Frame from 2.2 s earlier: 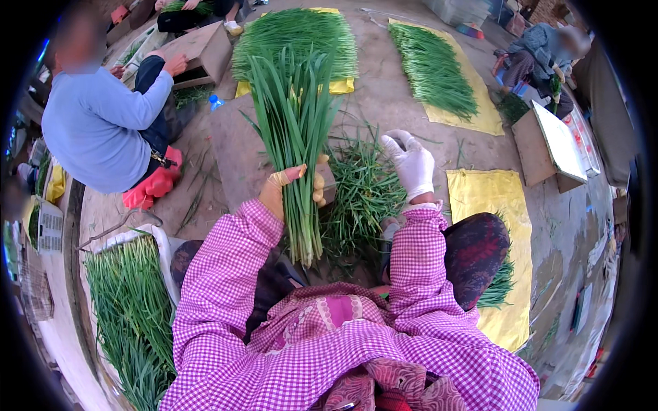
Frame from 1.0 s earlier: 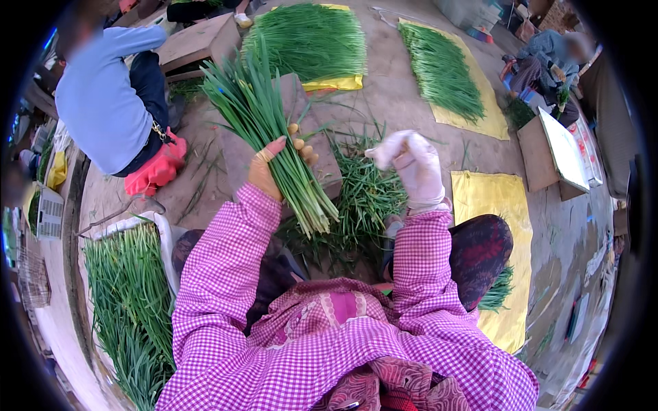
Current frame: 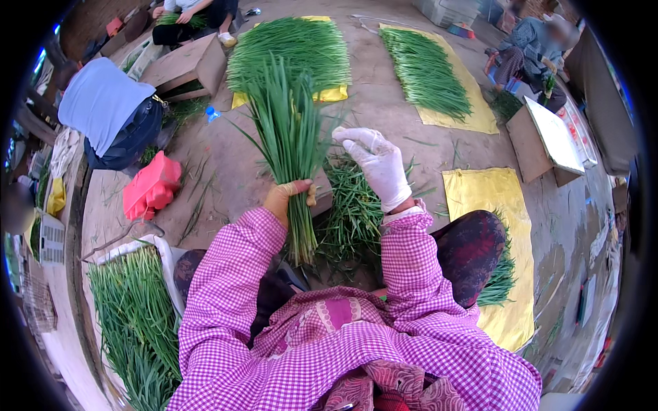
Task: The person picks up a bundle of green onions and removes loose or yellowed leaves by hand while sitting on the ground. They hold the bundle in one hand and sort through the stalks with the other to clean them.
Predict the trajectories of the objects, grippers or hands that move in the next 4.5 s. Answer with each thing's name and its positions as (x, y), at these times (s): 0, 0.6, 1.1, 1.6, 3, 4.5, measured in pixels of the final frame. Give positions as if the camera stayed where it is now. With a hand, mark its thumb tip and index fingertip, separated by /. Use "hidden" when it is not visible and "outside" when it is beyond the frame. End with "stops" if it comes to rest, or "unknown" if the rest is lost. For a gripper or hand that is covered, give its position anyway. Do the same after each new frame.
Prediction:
bundle of green onions: (291, 156) (309, 160) (314, 165) (316, 165) (312, 168) (321, 173)
left hand: (307, 182)/(310, 180) (321, 182)/(321, 183) (325, 193)/(322, 185) (331, 195)/(328, 185) (321, 193)/(319, 191) (325, 207)/(321, 197)
right hand: (345, 146)/(342, 135) (354, 138)/(358, 135) (393, 123)/(394, 118) (353, 142)/(360, 144) (400, 133)/(402, 130) (388, 137)/(392, 136)

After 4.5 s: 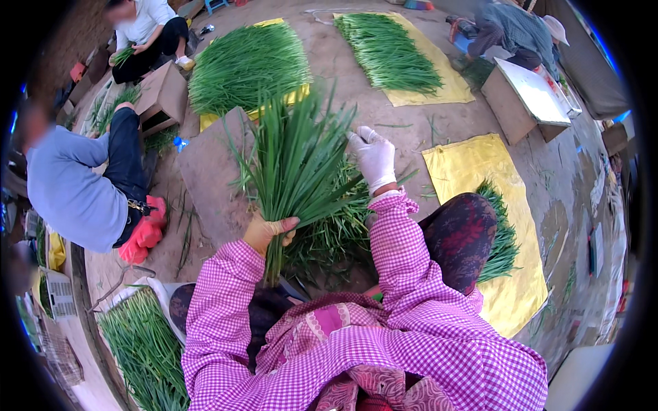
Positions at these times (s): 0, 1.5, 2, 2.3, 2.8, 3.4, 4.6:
bundle of green onions: (286, 187) (287, 188) (281, 189) (262, 183) (254, 184) (259, 190) (257, 188)
left hand: (296, 220)/(292, 211) (288, 224)/(285, 211) (281, 223)/(275, 210) (223, 205)/(232, 172) (213, 199)/(224, 169) (219, 201)/(232, 174) (217, 198)/(230, 174)
right hand: (349, 134)/(354, 132) (382, 122)/(381, 117) (358, 131)/(363, 135) (404, 116)/(404, 104) (320, 155)/(325, 147) (372, 119)/(366, 127) (379, 121)/(374, 120)

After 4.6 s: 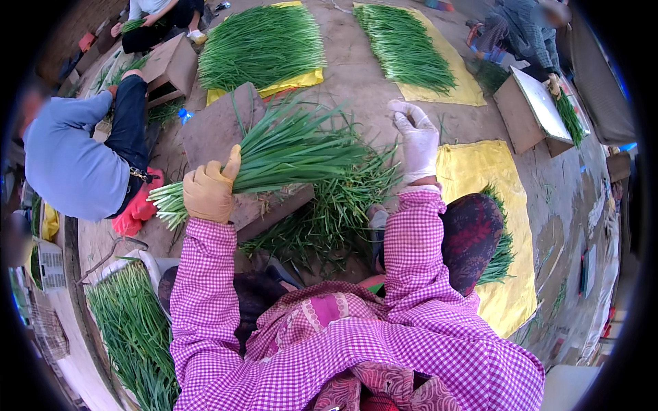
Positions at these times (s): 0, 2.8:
bundle of green onions: (263, 164) (477, 275)
left hand: (221, 171)/(237, 147) (259, 153)/(268, 147)
right hand: (396, 110)/(392, 108) (456, 280)/(455, 289)

